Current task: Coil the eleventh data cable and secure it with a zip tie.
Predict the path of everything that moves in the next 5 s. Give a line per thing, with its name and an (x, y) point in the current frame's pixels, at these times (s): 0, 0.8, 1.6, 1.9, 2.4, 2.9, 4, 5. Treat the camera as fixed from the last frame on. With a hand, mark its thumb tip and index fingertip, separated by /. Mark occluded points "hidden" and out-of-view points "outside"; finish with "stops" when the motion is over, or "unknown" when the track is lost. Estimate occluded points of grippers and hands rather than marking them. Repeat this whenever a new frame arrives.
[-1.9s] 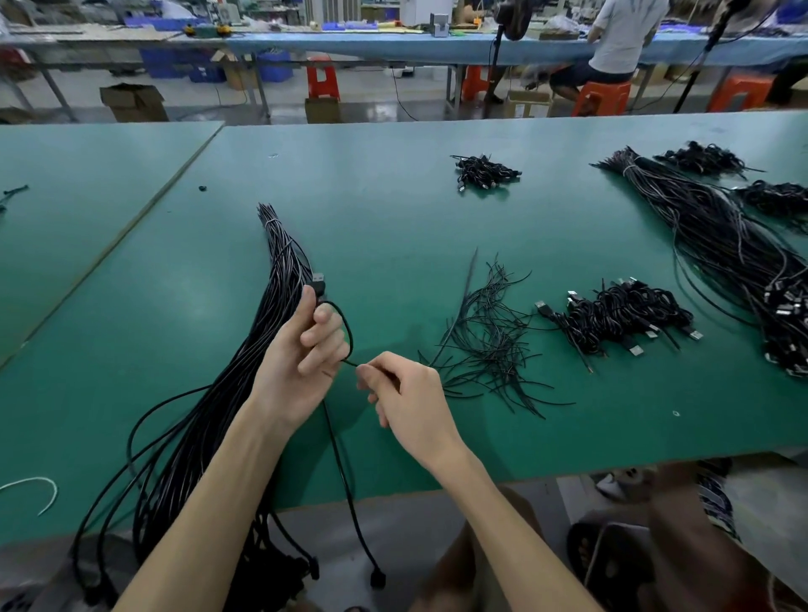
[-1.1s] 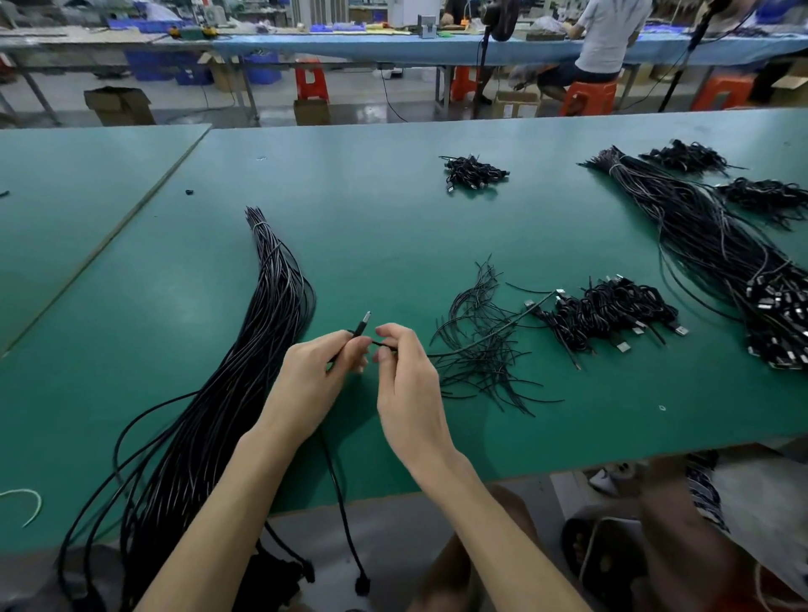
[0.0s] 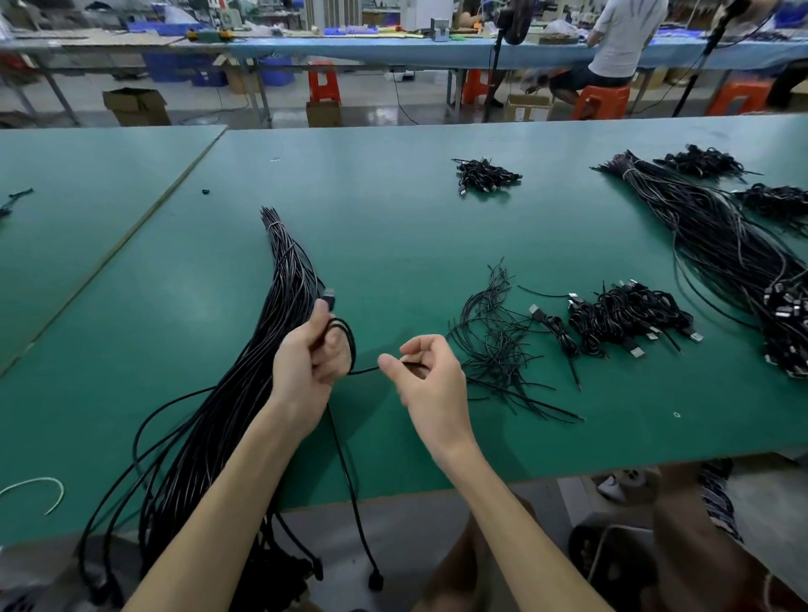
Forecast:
black USB data cable: (350, 347) (367, 344) (343, 339) (353, 336) (379, 341) (375, 337) (367, 340) (366, 336)
left hand: (327, 301)/(331, 344) (356, 314)/(384, 336) (327, 309)/(356, 314) (322, 301)/(344, 315) (374, 342)/(370, 372) (373, 345)/(361, 359) (355, 320)/(380, 329) (353, 318)/(372, 346)
right hand: (381, 355)/(401, 353) (369, 363)/(369, 379) (368, 367)/(354, 389) (368, 363)/(361, 389) (384, 364)/(382, 361) (406, 347)/(397, 351) (368, 358)/(367, 379) (371, 363)/(375, 375)

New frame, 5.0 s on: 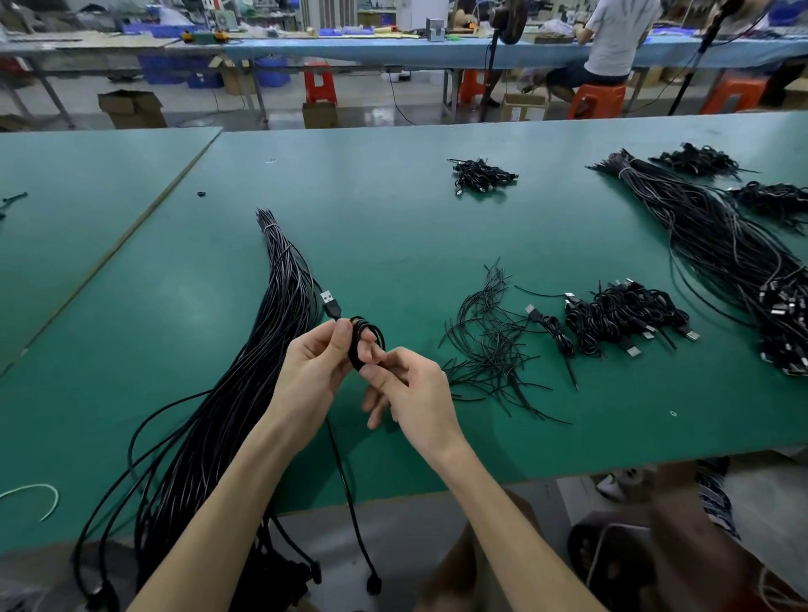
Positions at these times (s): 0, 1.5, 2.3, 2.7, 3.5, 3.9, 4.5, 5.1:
black USB data cable: (361, 338) (375, 336) (369, 357) (364, 356) (351, 334) (363, 340) (369, 343) (357, 340)
left hand: (347, 320)/(367, 348) (371, 351)/(395, 320) (364, 364)/(385, 342) (356, 352)/(381, 334) (359, 342)/(371, 336) (371, 350)/(392, 340) (377, 358)/(386, 330) (366, 349)/(374, 344)
right hand: (366, 365)/(371, 377) (377, 359)/(377, 385) (356, 379)/(349, 403) (360, 377)/(361, 409) (358, 362)/(352, 380) (365, 362)/(358, 384) (375, 358)/(374, 399) (372, 363)/(363, 393)

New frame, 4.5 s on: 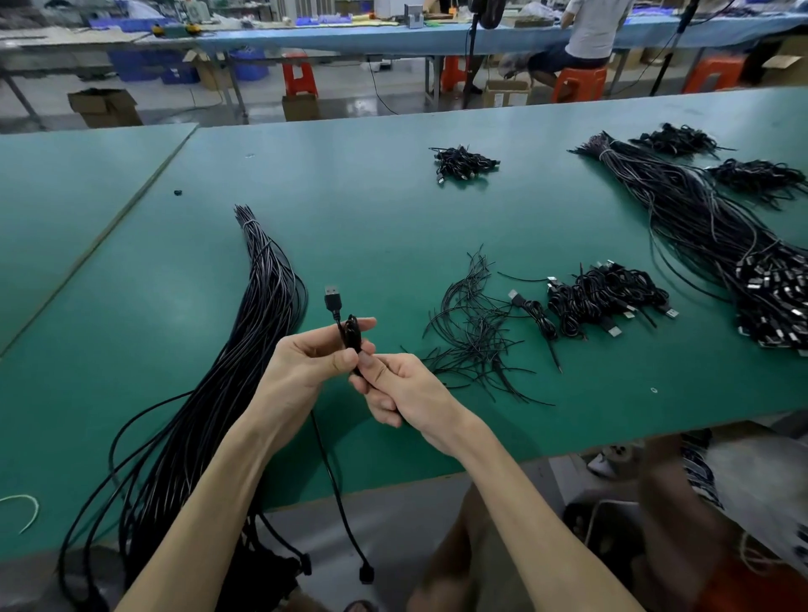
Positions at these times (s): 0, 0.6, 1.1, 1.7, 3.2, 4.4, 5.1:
black USB data cable: (351, 336) (338, 333) (331, 340) (333, 340) (324, 331) (324, 332) (332, 331)
thin black twist tie: hidden hidden hidden (412, 302) (342, 328) hidden hidden
left hand: (358, 350)/(368, 322) (348, 342)/(356, 336) (333, 333)/(341, 326) (337, 332)/(345, 327) (332, 331)/(337, 325) (330, 326)/(332, 320) (339, 333)/(340, 329)
right hand: (357, 351)/(358, 392) (355, 356)/(348, 387) (416, 308)/(409, 293) (426, 304)/(421, 301) (345, 338)/(347, 340) (344, 343)/(343, 334) (354, 338)/(352, 336)

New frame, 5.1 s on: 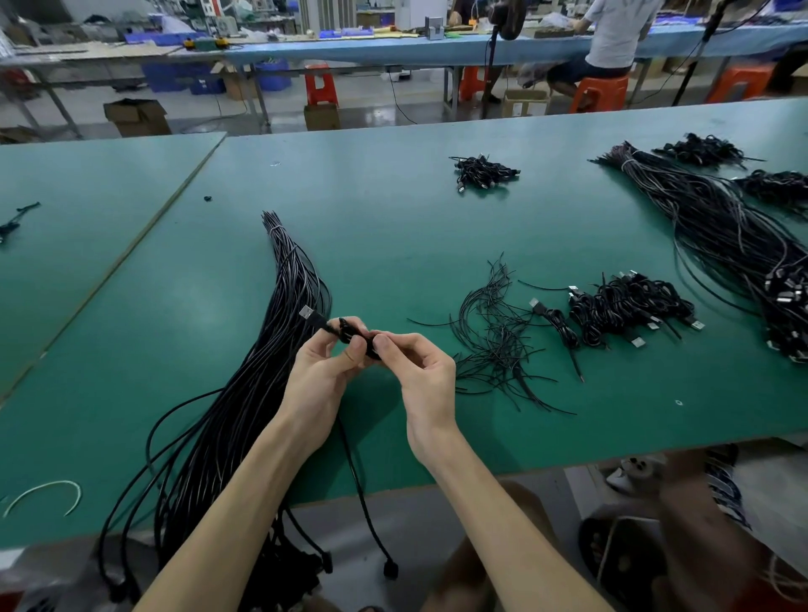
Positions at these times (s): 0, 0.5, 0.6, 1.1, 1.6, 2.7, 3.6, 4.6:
black USB data cable: (359, 336) (358, 338) (357, 339) (360, 337) (375, 337) (369, 342) (370, 339) (374, 334)
left hand: (366, 338)/(366, 334) (376, 340)/(373, 337) (373, 340)/(371, 336) (374, 340)/(376, 337) (366, 336)/(381, 341) (348, 353)/(376, 338) (355, 356)/(367, 339) (370, 351)/(372, 341)
right hand: (378, 343)/(377, 340) (377, 340)/(376, 343) (371, 347)/(374, 346) (362, 350)/(375, 342) (379, 348)/(388, 351) (371, 357)/(372, 346) (372, 352)/(376, 347) (388, 343)/(377, 343)

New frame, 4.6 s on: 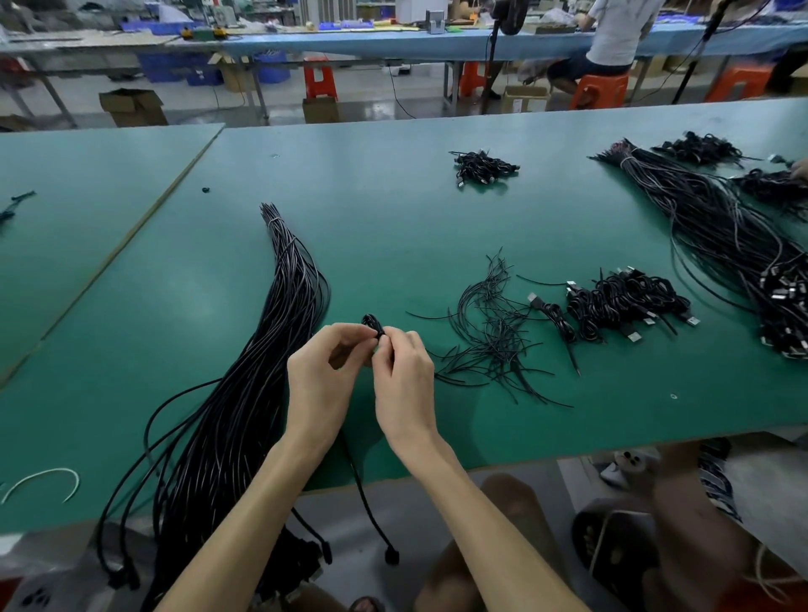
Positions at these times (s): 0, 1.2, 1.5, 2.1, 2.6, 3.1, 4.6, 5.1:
black USB data cable: (374, 327) (377, 327) hidden hidden hidden (358, 317) (398, 352) (387, 334)
left hand: (369, 344)/(371, 334) (376, 339)/(376, 337) (371, 335)/(374, 339) (364, 336)/(372, 349) (364, 336)/(382, 346) (389, 331)/(380, 347) (384, 338)/(379, 359) (374, 331)/(371, 352)
right hand: (388, 336)/(376, 335) (395, 336)/(377, 361) (399, 337)/(384, 364) (395, 367)/(379, 374) (402, 339)/(380, 353) (404, 337)/(382, 334) (426, 313)/(397, 333) (374, 343)/(379, 313)

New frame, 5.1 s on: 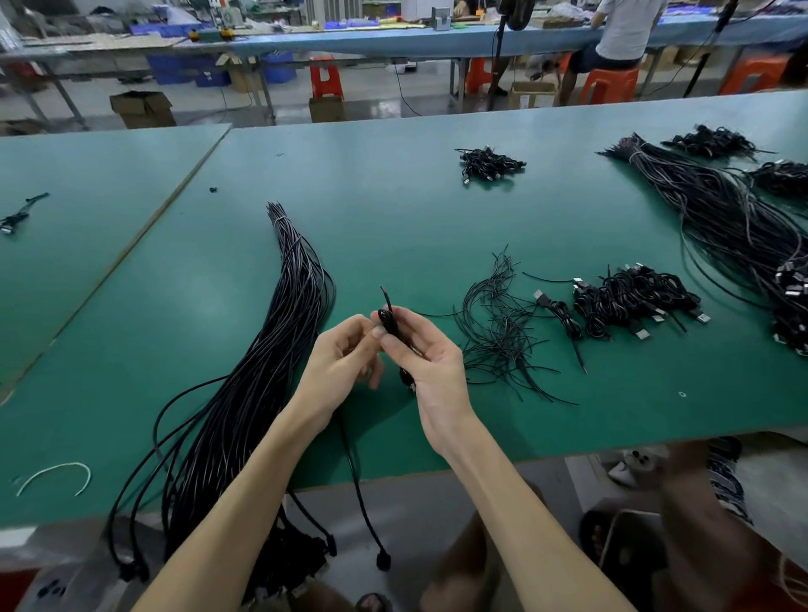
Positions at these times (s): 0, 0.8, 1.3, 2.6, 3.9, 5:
left hand: (379, 327)/(377, 348) (373, 320)/(366, 347) (374, 326)/(364, 351) (372, 324)/(367, 350) (382, 327)/(375, 352) (381, 335)/(392, 337)
right hand: (379, 339)/(384, 310) (397, 341)/(378, 336) (368, 351)/(378, 325) (386, 354)/(387, 330) (378, 350)/(396, 308) (395, 347)/(392, 347)

